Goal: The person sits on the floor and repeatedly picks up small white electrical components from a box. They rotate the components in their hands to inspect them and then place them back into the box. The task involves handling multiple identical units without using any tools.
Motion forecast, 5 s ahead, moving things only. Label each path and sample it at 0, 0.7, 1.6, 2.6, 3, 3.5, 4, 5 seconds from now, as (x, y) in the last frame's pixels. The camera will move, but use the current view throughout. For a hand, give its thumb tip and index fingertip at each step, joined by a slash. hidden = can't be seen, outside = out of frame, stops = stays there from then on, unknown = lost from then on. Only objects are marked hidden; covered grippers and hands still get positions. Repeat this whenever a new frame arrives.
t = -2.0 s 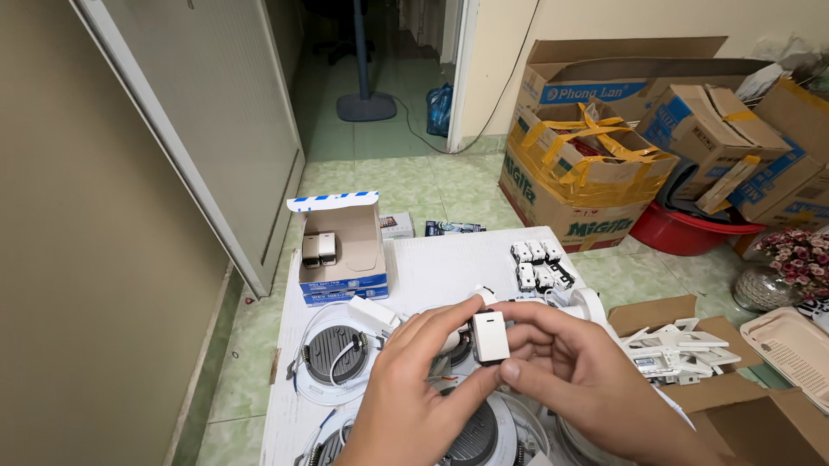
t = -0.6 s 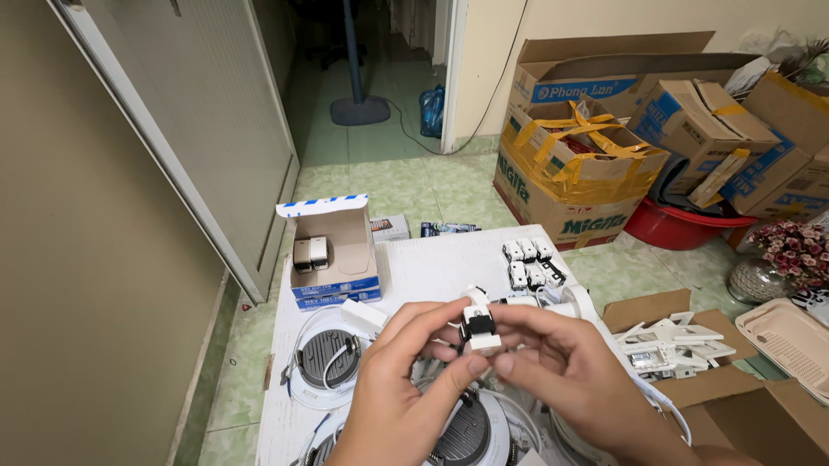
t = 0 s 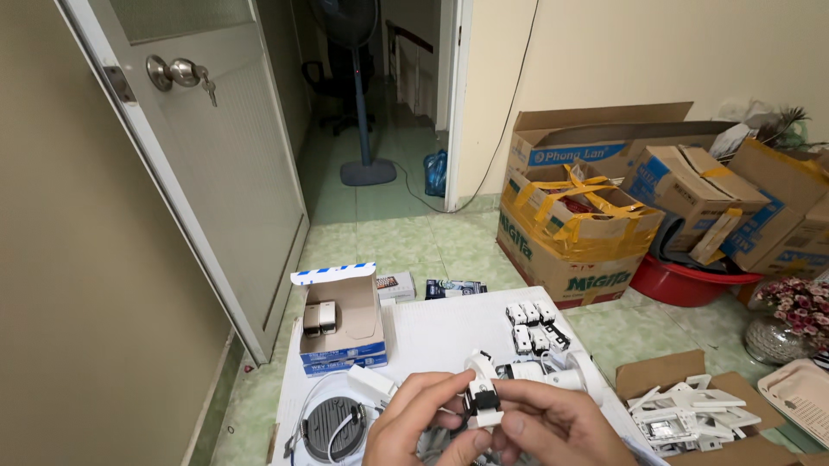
left hand: (485, 427)/(475, 373) (485, 425)/(475, 373) (484, 433)/(476, 374) (497, 446)/(479, 376) (498, 449)/(478, 378) (495, 447)/(481, 381) (490, 442)/(474, 375) (492, 445)/(486, 386)
right hand: (507, 420)/(486, 385) (505, 421)/(484, 379) (507, 438)/(488, 383) (502, 445)/(491, 373) (494, 450)/(486, 374) (505, 433)/(491, 389) (493, 447)/(487, 384) (502, 438)/(488, 385)

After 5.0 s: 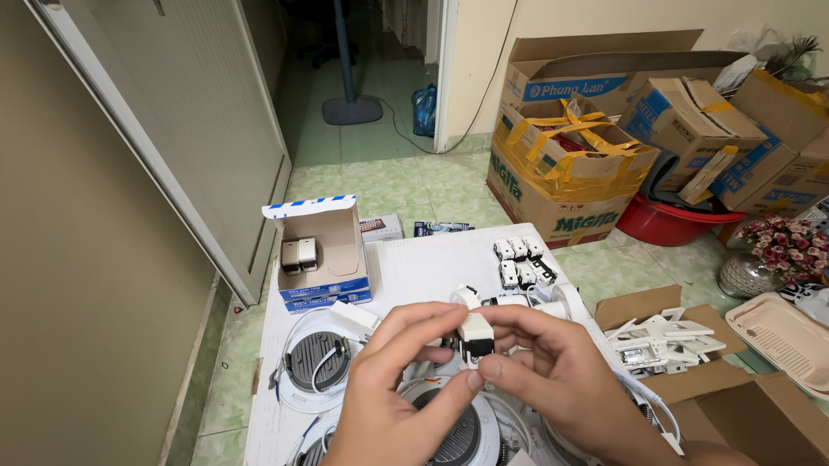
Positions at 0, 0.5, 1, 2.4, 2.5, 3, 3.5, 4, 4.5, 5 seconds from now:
left hand: (476, 370)/(471, 314) (473, 369)/(460, 306) (475, 370)/(466, 309) (460, 356)/(454, 314) (459, 354)/(453, 316) (472, 369)/(453, 315) (471, 367)/(449, 315) (462, 358)/(446, 316) (457, 360)/(452, 316) (454, 358)/(455, 316)
right hand: (486, 365)/(474, 315) (475, 380)/(467, 307) (473, 377)/(468, 310) (463, 373)/(472, 315) (464, 371)/(470, 314) (469, 368)/(466, 309) (473, 363)/(467, 309) (469, 366)/(467, 301) (461, 378)/(465, 310) (466, 372)/(471, 314)

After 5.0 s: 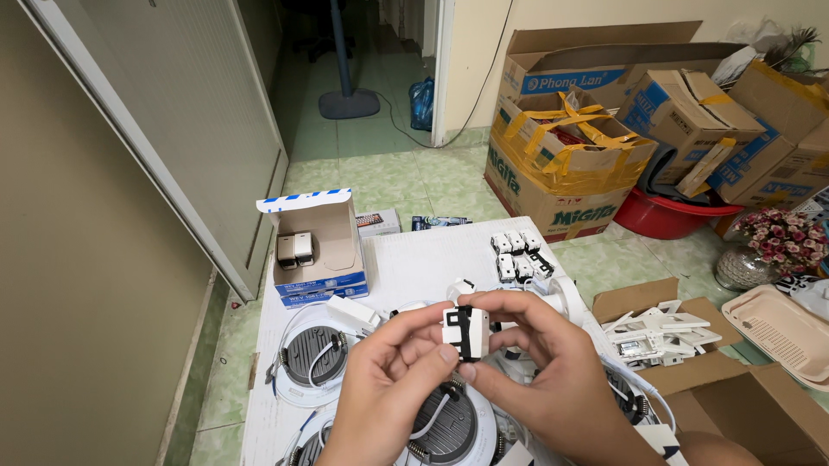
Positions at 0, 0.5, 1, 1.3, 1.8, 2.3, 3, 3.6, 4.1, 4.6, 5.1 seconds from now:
white and black rocker switch module: (466, 333) (470, 333) (454, 353) (459, 343) (455, 350) (455, 343) (361, 292) hidden hidden (318, 246) (318, 246)
white and black rocker switch module: (505, 267) (505, 267) (505, 267) (505, 267) (505, 267) (505, 267) (505, 267) (505, 267) (505, 267) (505, 267) (485, 266)
left hand: (451, 352)/(453, 310) (451, 349)/(459, 316) (440, 339)/(456, 330) (456, 356)/(454, 325) (445, 346)/(449, 333) (455, 363)/(449, 328) (323, 299)/(321, 294) (283, 275)/(265, 260) (281, 276)/(273, 263) (272, 281)/(222, 265) (269, 276)/(212, 266)
right hand: (464, 365)/(468, 307) (465, 366)/(467, 303) (445, 381)/(448, 321) (452, 376)/(456, 315) (452, 382)/(451, 317) (451, 373)/(452, 315) (363, 319)/(351, 271) (332, 258)/(331, 245) (316, 254)/(316, 237) (489, 217)/(494, 217) (487, 270)/(500, 252)

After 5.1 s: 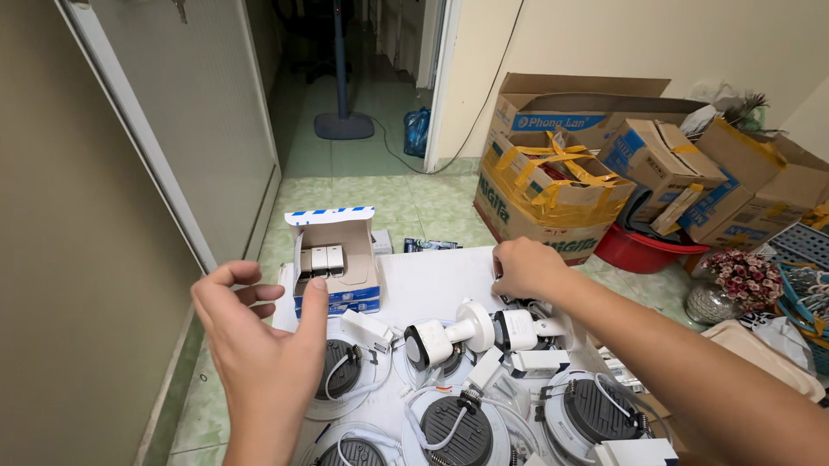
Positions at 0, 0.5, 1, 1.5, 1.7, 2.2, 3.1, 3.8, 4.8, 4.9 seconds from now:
white and black rocker switch module: (495, 287) (476, 285) (489, 331) (499, 336) (491, 330) (499, 337) (495, 339) (502, 342) stops
left hand: (313, 285)/(258, 273) (439, 329)/(432, 306) (500, 359)/(490, 307) (496, 361)/(487, 314) (495, 360)/(481, 311) (502, 365)/(489, 314) (505, 362)/(495, 315) (508, 371)/(493, 313) (512, 374)/(500, 319) (510, 373)/(502, 319)
right hand: (493, 292)/(506, 276) (489, 308)/(475, 277) (511, 349)/(495, 313) (502, 375)/(507, 342) (508, 368)/(498, 330) (509, 364)/(498, 332) (517, 359)/(494, 322) (513, 368)/(494, 322) stops

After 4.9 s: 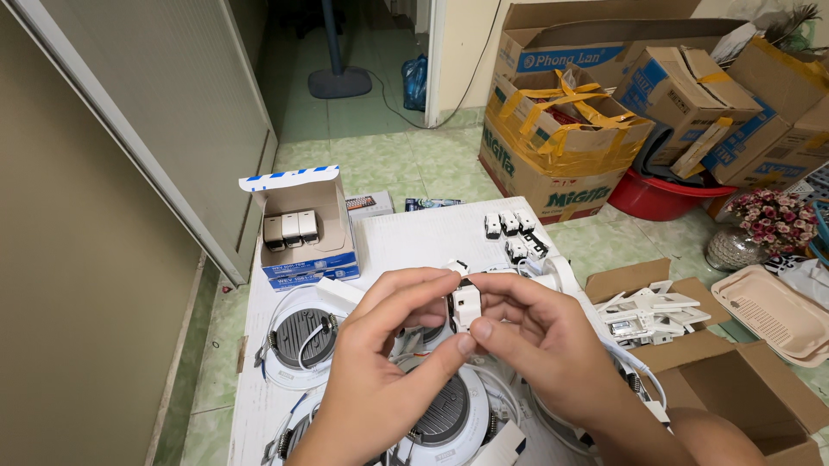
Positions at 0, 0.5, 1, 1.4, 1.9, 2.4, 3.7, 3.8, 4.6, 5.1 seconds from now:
left hand: (471, 337)/(461, 278) (466, 330)/(449, 276) (472, 334)/(458, 282) (459, 331)/(452, 274) (470, 340)/(453, 273) (472, 344)/(454, 278) (447, 323)/(447, 282) (455, 326)/(450, 282) (462, 335)/(445, 282) (463, 334)/(444, 289)
right hand: (479, 328)/(466, 283) (467, 340)/(465, 281) (480, 329)/(467, 295) (473, 337)/(461, 280) (465, 347)/(461, 274) (464, 342)/(464, 280) stops

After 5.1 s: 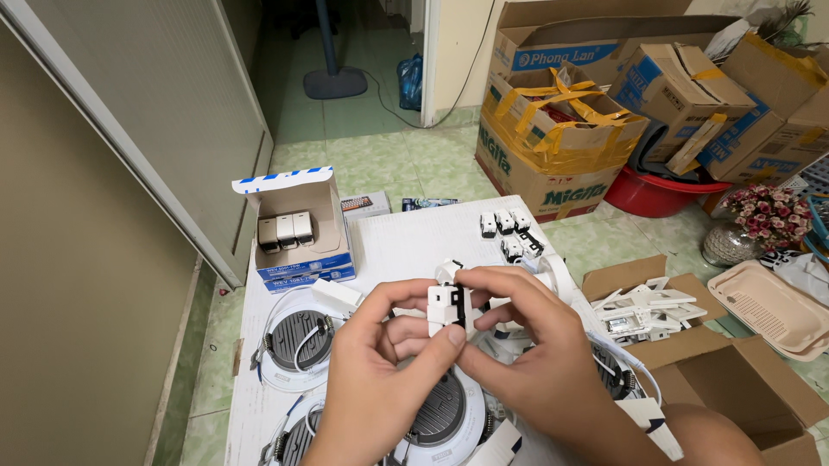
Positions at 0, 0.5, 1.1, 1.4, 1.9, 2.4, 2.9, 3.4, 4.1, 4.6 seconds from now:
white and black rocker switch module: (448, 312) (455, 312) (458, 314) (454, 318) (448, 325) (449, 324) (446, 329) (446, 323) (396, 309) (299, 230)
left hand: (458, 334)/(440, 289) (447, 329)/(440, 288) (434, 321)/(447, 297) (443, 331)/(446, 307) (438, 332)/(442, 310) (443, 332)/(445, 308) (440, 322)/(449, 313) (453, 341)/(451, 309) (407, 328)/(397, 295) (258, 263)/(232, 254)
right hand: (460, 338)/(454, 281) (446, 346)/(454, 282) (451, 348)/(460, 281) (454, 347)/(453, 286) (458, 351)/(449, 292) (450, 350)/(446, 293) (452, 352)/(444, 297) (451, 349)/(446, 291) (412, 330)/(390, 283) (309, 249)/(302, 215)

